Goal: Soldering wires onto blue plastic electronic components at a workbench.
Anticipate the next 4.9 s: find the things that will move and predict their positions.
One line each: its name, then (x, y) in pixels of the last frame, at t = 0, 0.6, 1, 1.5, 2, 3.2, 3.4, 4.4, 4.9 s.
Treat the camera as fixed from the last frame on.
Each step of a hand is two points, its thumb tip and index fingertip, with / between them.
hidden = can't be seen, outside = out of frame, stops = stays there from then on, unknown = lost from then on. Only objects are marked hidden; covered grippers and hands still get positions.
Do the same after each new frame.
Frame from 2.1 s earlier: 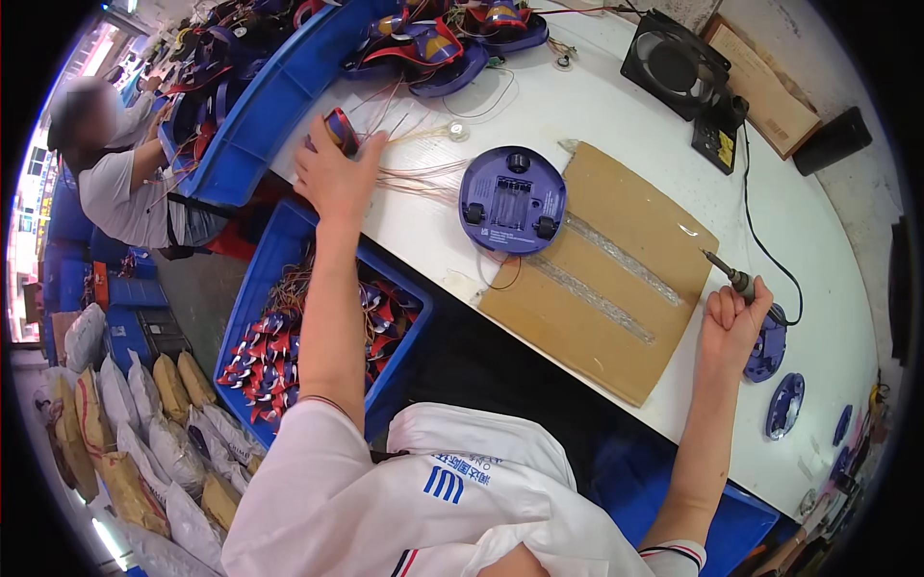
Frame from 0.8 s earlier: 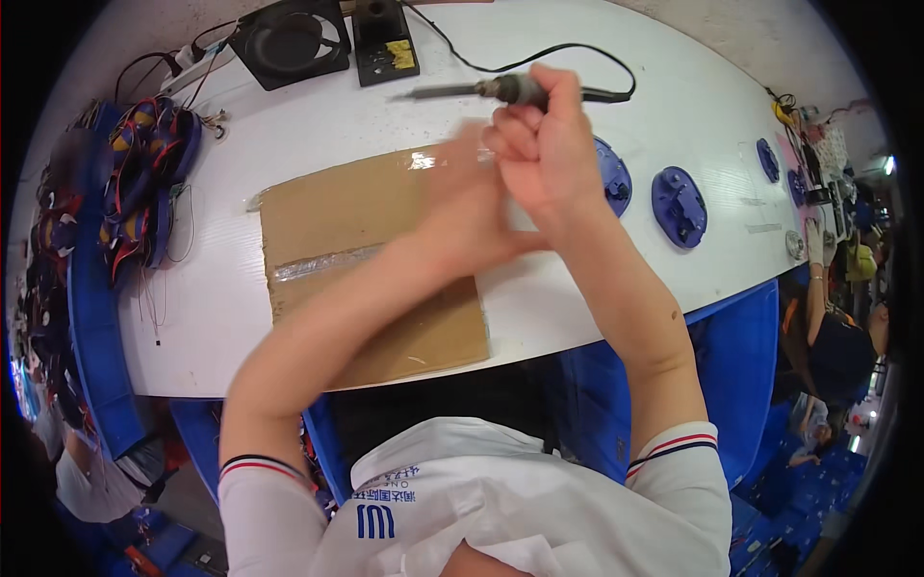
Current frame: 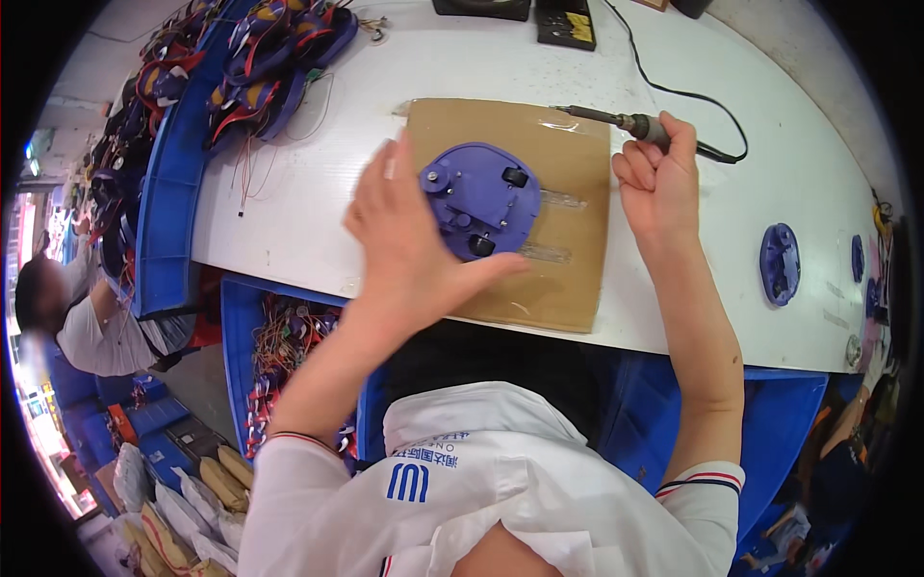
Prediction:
soldering iron: (644, 128) (635, 139) (659, 137) (672, 127) (652, 133) (662, 132) (664, 131) (612, 162) (603, 174)
blue round plastic toy base: (481, 202) (471, 205) (484, 223) stops
red and purple toy figure with wires: hidden hidden hidden hidden (205, 412) (197, 76) (265, 163) (238, 176) (238, 176)
left hand: (486, 246)/(427, 140) (497, 255)/(452, 153) (364, 247)/(360, 220) (324, 373)/(307, 374) (186, 419)/(214, 379) (181, 84)/(203, 27) (261, 192)/(269, 133) (474, 117)/(475, 127) (461, 220)/(459, 216)
right hand: (666, 119)/(656, 136) (649, 129)/(647, 150) (666, 130)/(658, 138) (678, 121)/(673, 131) (661, 125)/(657, 138) unknown

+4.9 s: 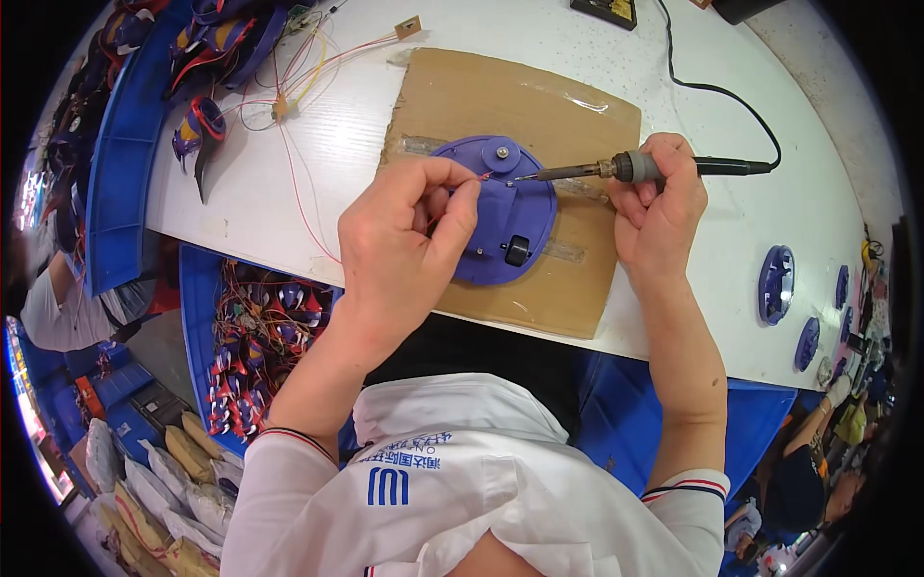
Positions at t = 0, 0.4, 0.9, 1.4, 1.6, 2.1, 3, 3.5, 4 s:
left hand: (464, 199)/(463, 195) (474, 207)/(479, 210) (478, 203)/(480, 213) (479, 201)/(482, 211) (478, 199)/(485, 204) (482, 201)/(485, 211) (468, 185)/(462, 175) (268, 77)/(258, 92) (265, 54)/(267, 49)

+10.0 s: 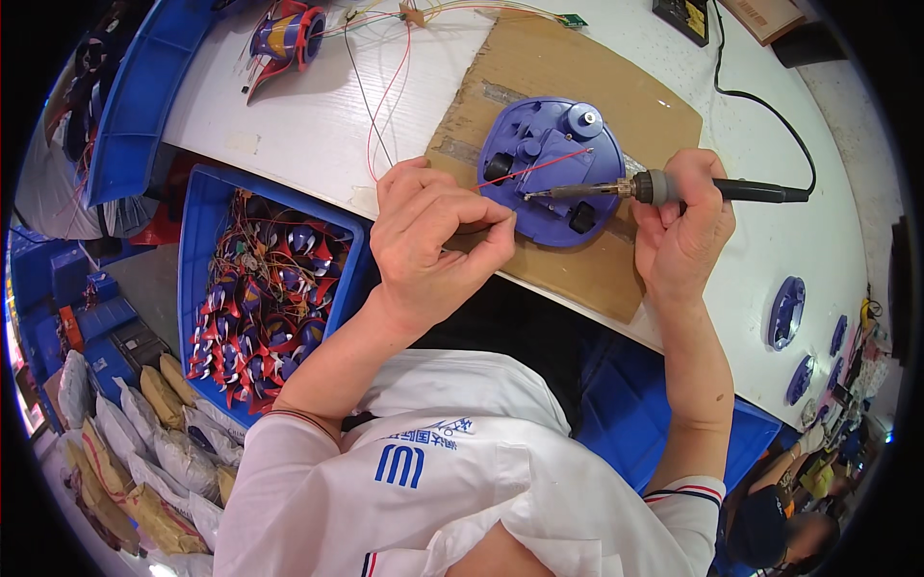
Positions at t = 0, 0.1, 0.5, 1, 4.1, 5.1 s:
soldering iron: (650, 188) (650, 187) (666, 182) (732, 162) (742, 159) (745, 159)
blue round plastic toy base: (550, 172) (550, 172) (550, 172) (550, 172) (537, 173) (490, 121)
left hand: (489, 218)/(494, 225) (489, 218)/(494, 225) (489, 219)/(494, 223) (488, 231)/(488, 210) (549, 253)/(487, 94) (299, 47)/(240, 40)
right hand: (690, 159)/(676, 166) (691, 159)/(676, 166) (705, 158)/(688, 162) (759, 159)/(744, 162) stops

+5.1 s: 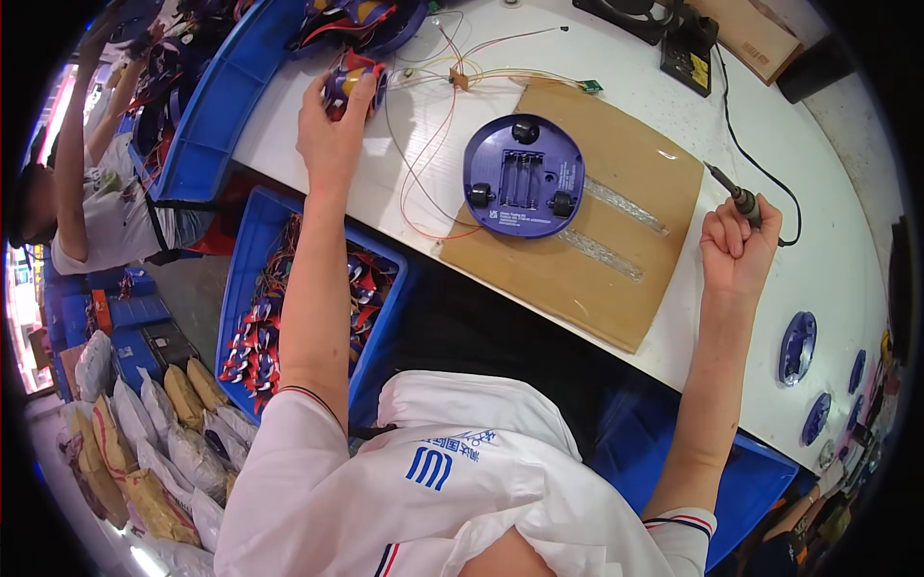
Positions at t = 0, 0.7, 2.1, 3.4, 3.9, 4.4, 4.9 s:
blue round plastic toy base: (523, 176) (535, 198) hidden hidden hidden hidden hidden
red and purple toy figure with wires: (351, 87) (529, 166) hidden hidden hidden hidden hidden
blue round plastic toy base: (795, 348) (795, 348) (795, 348) (588, 234) (588, 222) stops
left hand: (365, 98)/(314, 84) (520, 213)/(505, 101) (761, 323)/(793, 256) (576, 286)/(578, 173) (560, 278)/(569, 169) (301, 283)/(299, 283) (346, 376)/(348, 338)
right hand: (759, 194)/(748, 201) (755, 197)/(744, 202) (732, 185)/(718, 196) (750, 184)/(744, 198) (747, 186)/(742, 201) (760, 190)/(758, 198) (764, 190)/(761, 201)

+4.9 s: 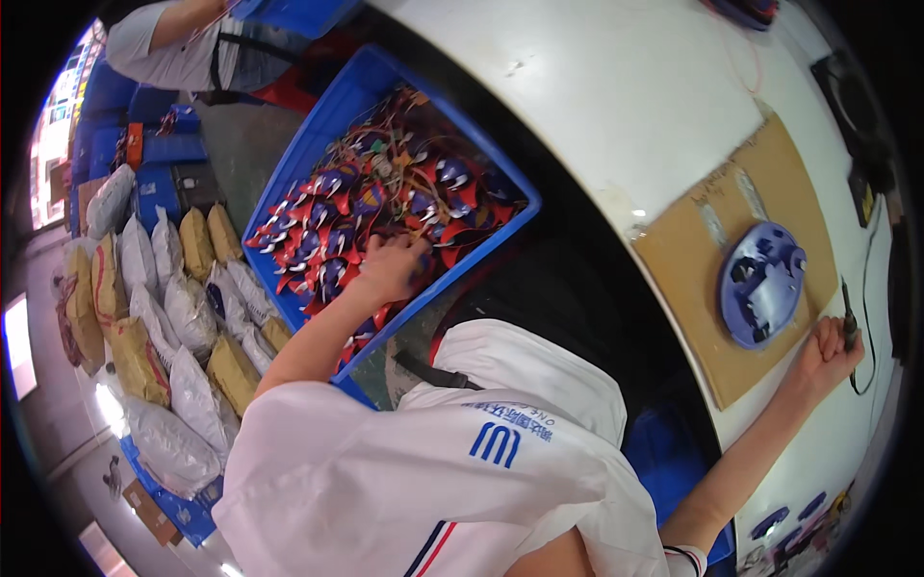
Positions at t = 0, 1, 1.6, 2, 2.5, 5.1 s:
soldering iron: (849, 326) (845, 322) (843, 331) (840, 334) (812, 342) (802, 338)
red and purple toy figure with wires: (411, 260) hidden outside stops
right hand: (854, 331)/(848, 338) (851, 329)/(846, 322) (852, 333)/(847, 328) (851, 340)/(846, 335) (836, 341)/(830, 338) (831, 336)/(822, 330)

